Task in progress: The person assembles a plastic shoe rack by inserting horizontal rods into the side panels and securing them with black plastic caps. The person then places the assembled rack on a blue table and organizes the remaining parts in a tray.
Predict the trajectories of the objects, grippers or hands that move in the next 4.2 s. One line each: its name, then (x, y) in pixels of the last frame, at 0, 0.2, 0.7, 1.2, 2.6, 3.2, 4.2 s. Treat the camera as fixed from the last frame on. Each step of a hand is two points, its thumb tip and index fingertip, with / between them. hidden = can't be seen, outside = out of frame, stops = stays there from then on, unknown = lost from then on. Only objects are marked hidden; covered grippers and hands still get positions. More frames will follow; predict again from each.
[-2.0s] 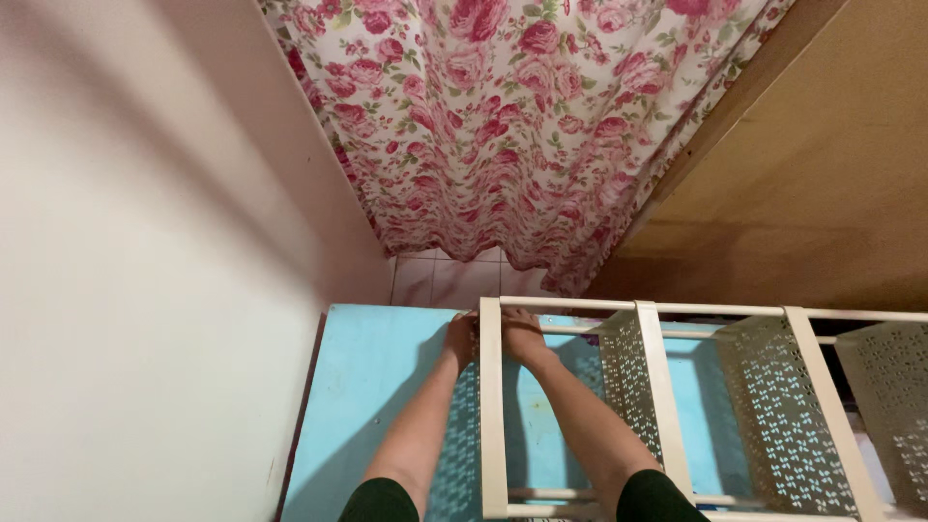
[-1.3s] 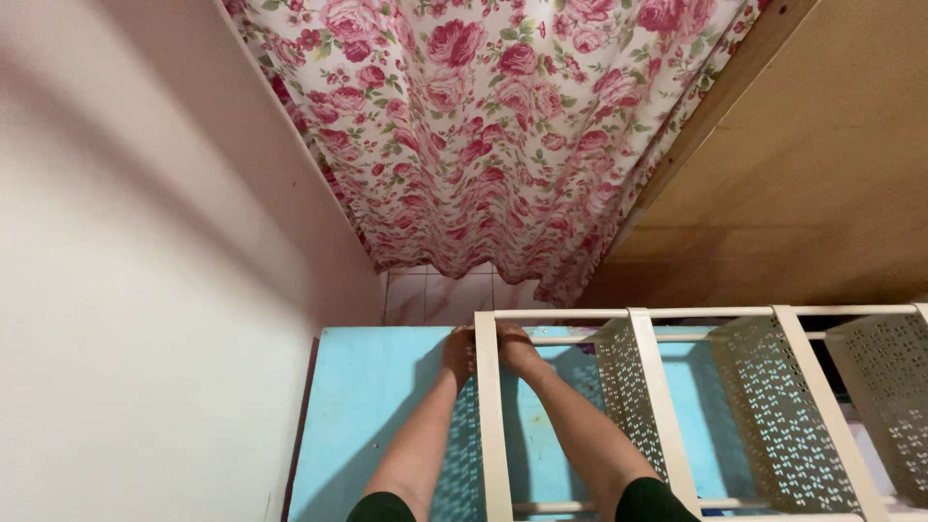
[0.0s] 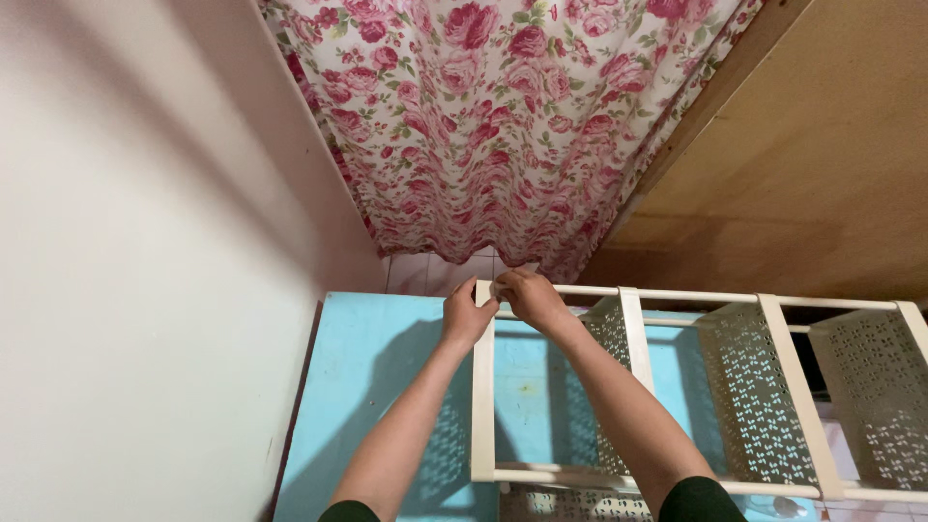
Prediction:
beige plastic shelf rack: (703, 389) (706, 385) (699, 387) (709, 393) (705, 390) (706, 392) (709, 416)
left hand: (497, 299)/(473, 275) (485, 288)/(472, 280) (456, 302)/(461, 305) (483, 301)/(504, 303) (455, 282)/(467, 269) (475, 270)/(474, 259) (469, 421)/(485, 400)
right hand: (502, 292)/(498, 281) (521, 287)/(517, 265) (639, 311)/(656, 311) (679, 285)/(658, 286) (670, 285)/(653, 290) (672, 288)/(653, 292) (631, 436)/(657, 441)

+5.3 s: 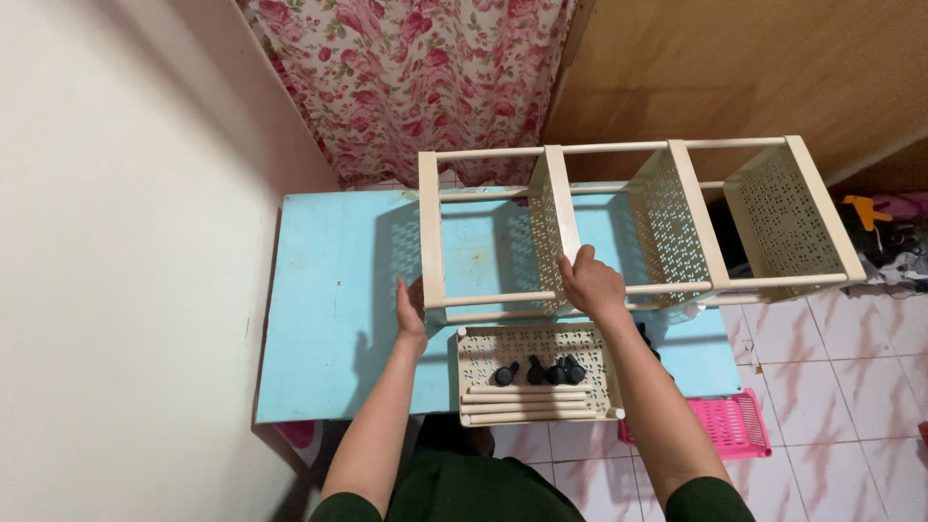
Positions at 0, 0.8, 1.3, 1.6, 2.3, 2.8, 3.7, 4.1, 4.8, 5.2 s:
beige plastic shelf rack: (626, 229) (621, 229) (616, 231) (625, 220) (612, 221) (608, 219) (626, 218) (623, 221) (628, 220) (630, 231)
left hand: (400, 279)/(429, 271) (426, 287)/(437, 280) (433, 252)/(414, 243) (466, 252)/(416, 240) (606, 234)/(557, 225) (582, 232)/(549, 218) (466, 237)/(416, 240) (460, 239)/(431, 242) (488, 240)/(434, 221) (561, 263)/(517, 224)
right hand: (561, 256)/(584, 264) (557, 256)/(581, 262) (570, 252)/(590, 250) (679, 233)/(689, 222) (821, 220)/(836, 222) (815, 224)/(821, 224) (835, 224)/(841, 227) (831, 223)/(834, 229) (822, 226)/(851, 214) (800, 240)/(834, 212)

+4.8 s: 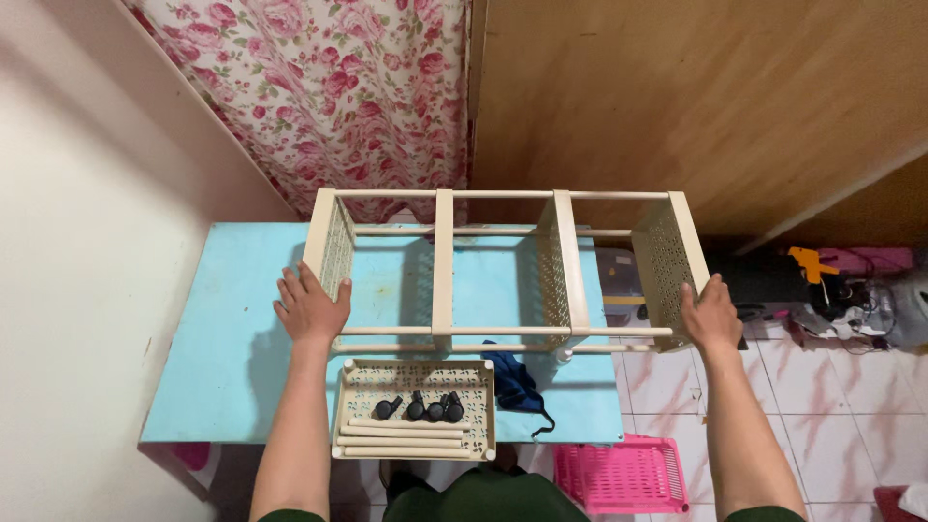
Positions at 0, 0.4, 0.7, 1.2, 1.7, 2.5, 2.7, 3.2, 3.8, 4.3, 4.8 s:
beige plastic rod: (409, 423) (409, 423) (409, 423) (409, 423) (415, 433) (406, 440) (390, 447) (367, 433) (301, 352) (238, 271) (228, 216)
left hand: (347, 283)/(296, 263) (399, 310)/(359, 270) (404, 363)/(369, 316) (355, 451)/(348, 414) (354, 443)/(363, 435) (334, 454)/(339, 438) (295, 465)/(300, 446) (272, 453)/(276, 431) (267, 365)/(279, 360) (263, 274)/(276, 271) (256, 213)/(265, 217)
right hand: (684, 286)/(718, 276) (647, 300)/(682, 274) (594, 342)/(628, 307) (481, 440)/(497, 410) (468, 448)/(463, 442) (471, 453)/(472, 441) (471, 463)/(472, 445) (452, 446)/(453, 428) (385, 359)/(384, 345) (312, 282)/(315, 268) (295, 226)/(301, 207)

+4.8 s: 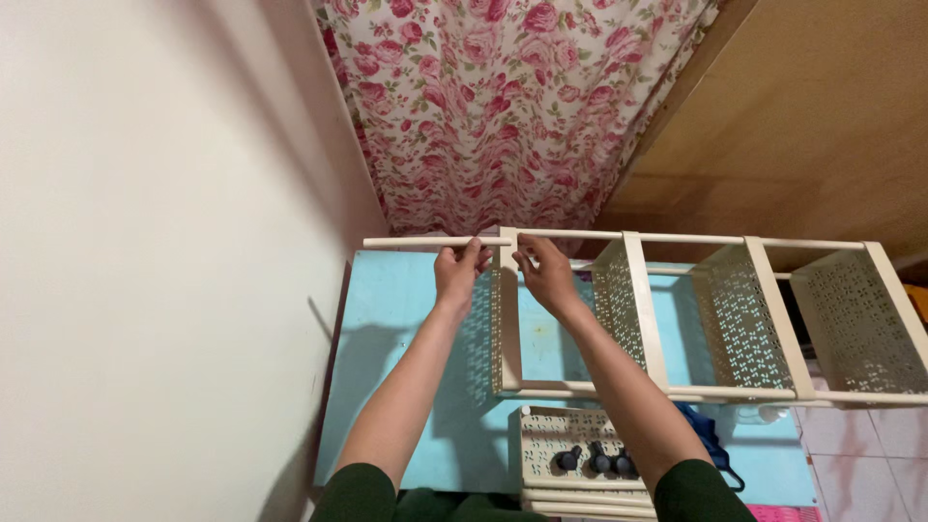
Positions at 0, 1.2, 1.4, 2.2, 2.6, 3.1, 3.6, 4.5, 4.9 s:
left hand: (474, 241)/(476, 244) (471, 230)/(471, 234) (472, 230)/(472, 235) (479, 230)/(481, 234) (486, 260)/(473, 242) (464, 289)/(453, 252) (492, 343)/(479, 303) (610, 479)/(606, 443) (550, 483)/(554, 476)
right hand: (516, 256)/(522, 236) (506, 250)/(504, 229) (506, 249)/(504, 229) (506, 250)/(504, 227) (509, 252)/(513, 227) (544, 285)/(555, 257) (586, 346)/(595, 316) (676, 478)/(677, 459) (659, 485)/(652, 480)

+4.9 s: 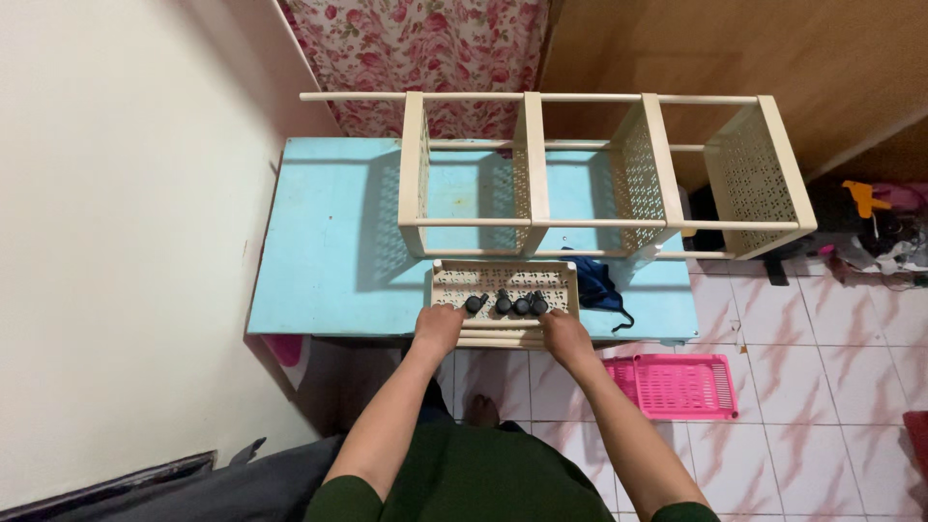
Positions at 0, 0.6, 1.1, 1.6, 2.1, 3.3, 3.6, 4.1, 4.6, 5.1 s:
beige plastic rod: (497, 326) (499, 325) (490, 290) (411, 280) (330, 246) (329, 233) (331, 233) stops
left hand: (452, 324)/(457, 320) (451, 326)/(455, 319) (430, 302)/(438, 284) (438, 291)/(447, 270) (353, 246)/(361, 232) (347, 236)/(358, 224) (348, 237)/(358, 224) (352, 238)/(363, 224) (362, 240)/(372, 221) (362, 237)/(372, 222)
right hand: (547, 324)/(544, 322) (547, 329)/(543, 326) (547, 298)/(546, 288) (481, 279)/(481, 269) (423, 238)/(422, 215) (407, 232)/(402, 214) stops

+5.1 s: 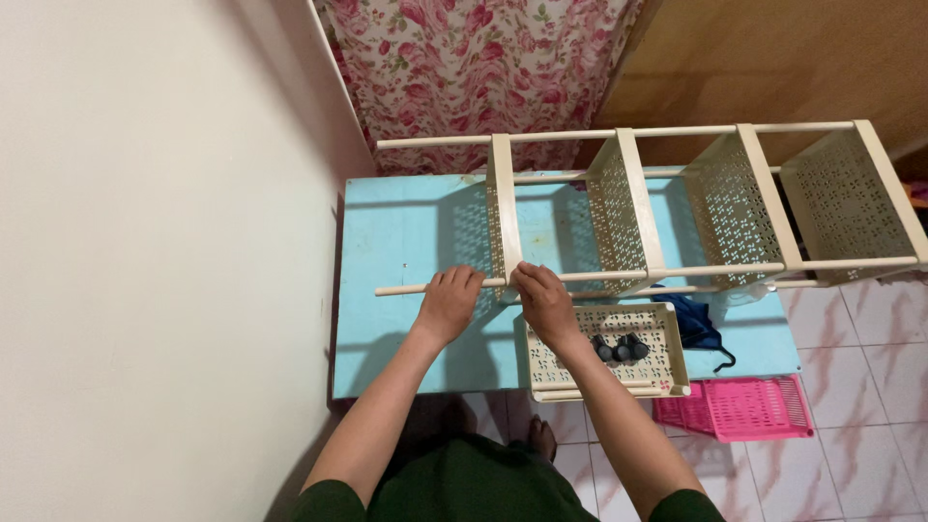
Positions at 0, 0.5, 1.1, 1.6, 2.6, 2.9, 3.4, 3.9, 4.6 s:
beige plastic rod: (439, 287) (446, 288) (460, 285) stops
small clear spray bottle: (744, 294) (744, 294) (744, 294) (744, 294) (783, 309) (773, 322) (780, 327) stops
left hand: (470, 293)/(481, 277) (492, 299)/(495, 273) (572, 344)/(564, 314) (536, 335)/(514, 317) (750, 318)/(756, 293) (747, 329)/(758, 307) (740, 329)/(744, 302) (544, 311)/(518, 311) (524, 283)/(509, 275)
right hand: (518, 285)/(515, 273) (530, 289)/(530, 270) (714, 335)/(722, 313) (804, 317)/(811, 303) (768, 305)/(776, 299) (762, 319)/(773, 311) (760, 318)/(788, 304) (775, 290)/(790, 271) (779, 267)/(787, 266)

